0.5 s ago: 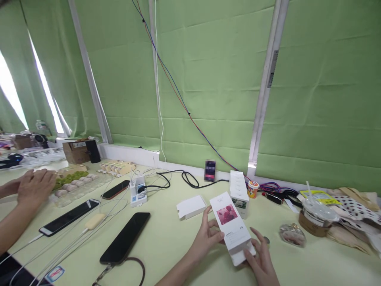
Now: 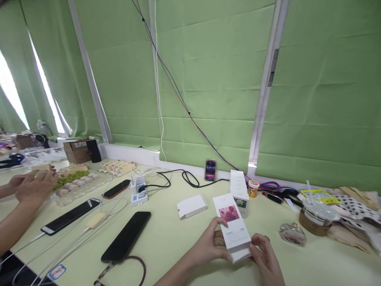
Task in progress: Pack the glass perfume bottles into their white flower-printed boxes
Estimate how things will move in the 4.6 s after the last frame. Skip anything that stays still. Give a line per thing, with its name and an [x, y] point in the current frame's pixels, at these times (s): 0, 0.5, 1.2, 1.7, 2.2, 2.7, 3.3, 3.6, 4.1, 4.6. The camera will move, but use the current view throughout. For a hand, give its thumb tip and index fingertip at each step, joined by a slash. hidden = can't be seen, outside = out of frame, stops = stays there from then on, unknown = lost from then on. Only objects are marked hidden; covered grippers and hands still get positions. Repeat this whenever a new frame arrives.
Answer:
white box with pink flower print: [232, 224] [231, 222] [234, 225] [236, 228] [231, 233] [243, 249] [242, 251] stops
left hand: [235, 266]/[226, 229] [234, 255]/[224, 228] [233, 258]/[230, 234] [239, 268]/[230, 235] [225, 240]/[216, 211] [233, 260]/[233, 238] [223, 236]/[226, 247] [231, 244]/[226, 248] [234, 256]/[222, 248] [234, 251]/[224, 249]
right hand: [251, 242]/[252, 242] [250, 247]/[249, 230] [247, 246]/[246, 228] [250, 247]/[248, 229] [243, 249]/[238, 238] [272, 252]/[253, 232] [261, 244]/[253, 231] [260, 244]/[245, 231] [262, 245]/[248, 227] [248, 256]/[244, 234]

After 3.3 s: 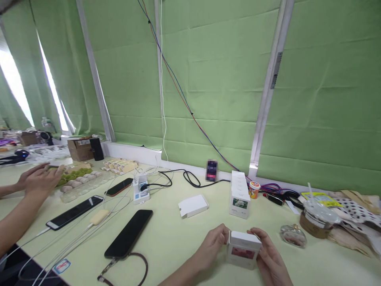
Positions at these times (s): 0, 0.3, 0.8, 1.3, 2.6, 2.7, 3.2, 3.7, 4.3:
white box with pink flower print: [243, 249] [242, 251] [242, 252] [240, 252] [239, 234] stops
plain white cardboard insert: [193, 206] [193, 206] [193, 206] [193, 206] [239, 194] [240, 192] [233, 191] [245, 196] [247, 198]
left hand: [225, 235]/[227, 245] [232, 242]/[226, 247] [235, 254]/[223, 247] [235, 250]/[225, 248] [218, 192]/[250, 189] [218, 187]/[236, 170] [241, 199]/[243, 188] [244, 209]/[242, 185] [253, 215]/[246, 186]
right hand: [261, 243]/[254, 231] [261, 244]/[246, 231] [263, 245]/[249, 227] [248, 255]/[244, 234] [246, 195]/[243, 190] [250, 193]/[245, 190] [246, 191]/[235, 194] [255, 193]/[250, 184] [251, 196]/[245, 197]

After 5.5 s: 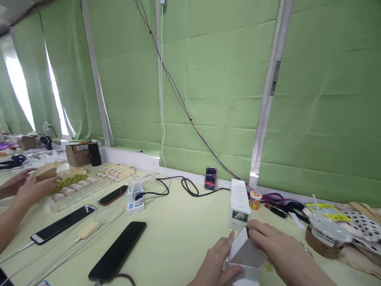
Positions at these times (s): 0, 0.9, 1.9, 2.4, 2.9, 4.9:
white box with pink flower print: [244, 275] [239, 267] [240, 274] [241, 271] [242, 269] [217, 235]
plain white cardboard insert: [245, 250] [236, 252] [240, 262] [241, 262] [242, 260] [216, 222]
left hand: [243, 272]/[236, 231] [240, 271]/[234, 242] [238, 271]/[238, 247] [233, 252]/[235, 260] [244, 282]/[236, 244] [305, 261]/[292, 231]
right hand: [269, 243]/[254, 247] [252, 257]/[240, 256] [245, 272]/[240, 253] [248, 271]/[246, 253] [253, 279]/[253, 244] [267, 271]/[258, 263]

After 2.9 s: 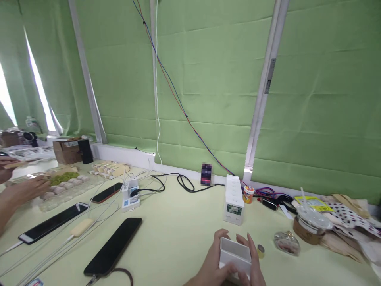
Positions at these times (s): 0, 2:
white box with pink flower print: [235, 258] [212, 228]
plain white cardboard insert: [235, 249] [211, 217]
left hand: [237, 269]/[229, 236] [292, 248]/[281, 222]
right hand: [244, 267]/[246, 235] [257, 259]/[250, 252]

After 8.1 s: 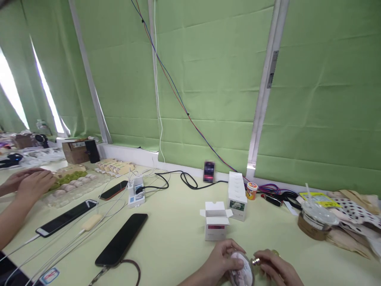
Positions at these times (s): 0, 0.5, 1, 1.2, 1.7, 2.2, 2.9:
gold perfume cap: [275, 253] [275, 253] [275, 253] [275, 253] [275, 253] [276, 254] [260, 260]
left hand: [247, 266]/[243, 254] [248, 274]/[245, 260] [247, 269]/[244, 255] [247, 269]/[244, 255] [250, 274]/[246, 259] [249, 269]/[245, 255] [249, 268]/[245, 254]

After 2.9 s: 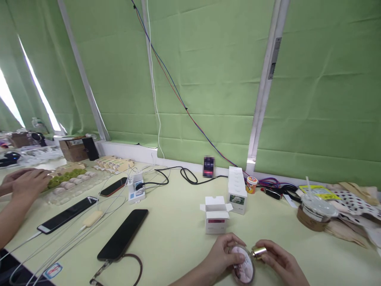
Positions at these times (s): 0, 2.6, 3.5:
white box with pink flower print: [216, 217] [221, 222] [227, 234]
round glass perfume bottle: [242, 265] [251, 225] [227, 229]
gold perfume cap: [260, 252] [260, 217] [227, 224]
left hand: [248, 261]/[244, 247] [221, 231]/[218, 210] [225, 237]/[224, 217]
right hand: [262, 252]/[255, 246] [262, 226]/[262, 211] [237, 232]/[228, 233]

